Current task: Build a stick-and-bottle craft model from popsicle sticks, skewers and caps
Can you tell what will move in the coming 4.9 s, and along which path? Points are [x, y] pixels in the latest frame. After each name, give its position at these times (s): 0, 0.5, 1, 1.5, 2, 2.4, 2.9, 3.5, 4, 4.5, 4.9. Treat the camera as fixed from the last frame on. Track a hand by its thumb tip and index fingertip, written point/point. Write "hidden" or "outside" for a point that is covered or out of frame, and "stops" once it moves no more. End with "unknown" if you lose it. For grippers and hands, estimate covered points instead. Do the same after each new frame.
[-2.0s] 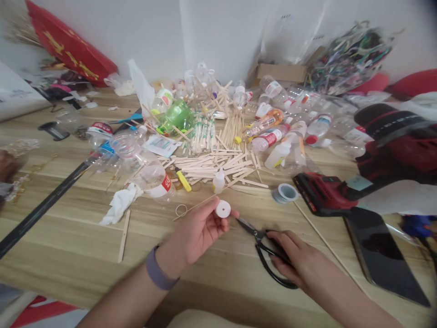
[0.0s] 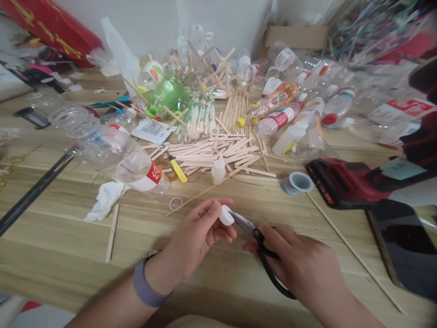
white bottle cap with a hole: [226, 216] [223, 215] [223, 218] [221, 221] [220, 224] [216, 223] [215, 223] [216, 224] [219, 228] stops
black-handled scissors: [263, 245] [262, 243] [260, 247] [253, 248] [252, 249] [250, 248] [257, 249] [257, 254] [255, 254] [253, 251] [257, 251]
left hand: [225, 201]/[234, 205] [223, 200]/[231, 207] [221, 198]/[230, 211] [215, 202]/[227, 218] [218, 200]/[227, 219] [217, 199]/[221, 216] [214, 202]/[220, 216] [214, 202]/[221, 218] [215, 206]/[222, 222] [222, 209]/[221, 226] [223, 209]/[223, 226]
right hand: [257, 246]/[258, 231] [247, 254]/[253, 231] [241, 261]/[248, 233] [239, 258]/[250, 241] [241, 254]/[252, 243] [239, 255]/[252, 248] [239, 266]/[249, 240] [238, 270]/[248, 243] [241, 263]/[252, 246] [253, 252]/[253, 247] [240, 262]/[253, 245]

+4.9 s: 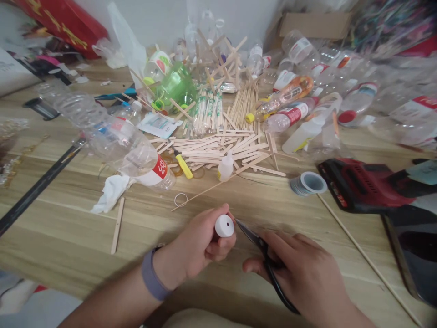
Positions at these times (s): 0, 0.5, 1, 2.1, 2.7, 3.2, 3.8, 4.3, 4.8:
white bottle cap with a hole: [225, 226] [230, 219] [236, 214] [236, 215] [238, 218] [239, 222] stops
black-handled scissors: [267, 253] [275, 250] [277, 253] [283, 256] [276, 262] [277, 263] [280, 256] [278, 256] [281, 253]
left hand: [230, 207]/[229, 225] [230, 199]/[239, 218] [235, 208]/[242, 202] [238, 230]/[237, 213] [232, 227]/[247, 229] [232, 231]/[245, 233] [235, 234]/[237, 216] [235, 233]/[242, 222] [239, 235]/[239, 214]
right hand: [248, 263]/[260, 246] [255, 254]/[264, 238] [254, 270]/[264, 235] [255, 273]/[265, 235] [252, 276]/[263, 254] [255, 283]/[268, 261] [254, 277]/[263, 235] [255, 267]/[269, 241] [261, 260]/[270, 238]

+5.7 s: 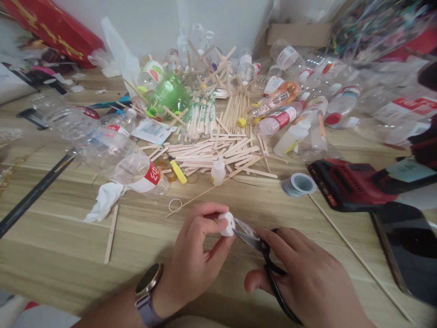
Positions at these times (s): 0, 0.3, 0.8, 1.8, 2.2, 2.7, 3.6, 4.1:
black-handled scissors: [268, 256] [269, 258] [269, 258] [270, 253] [270, 254] [270, 254] [279, 218] [280, 213]
left hand: [223, 235]/[226, 227] [223, 234]/[229, 228] [227, 236]/[229, 228] [229, 234]/[225, 219] [230, 235]/[228, 221] [237, 235]/[228, 215] [223, 206]/[231, 210] [239, 232]/[242, 220]
right hand: [247, 274]/[254, 234] [247, 277]/[254, 238] [249, 270]/[259, 241] [249, 271]/[258, 234] [248, 268]/[259, 237] [252, 262]/[263, 242] [284, 222]/[282, 205] [265, 241]/[258, 228]

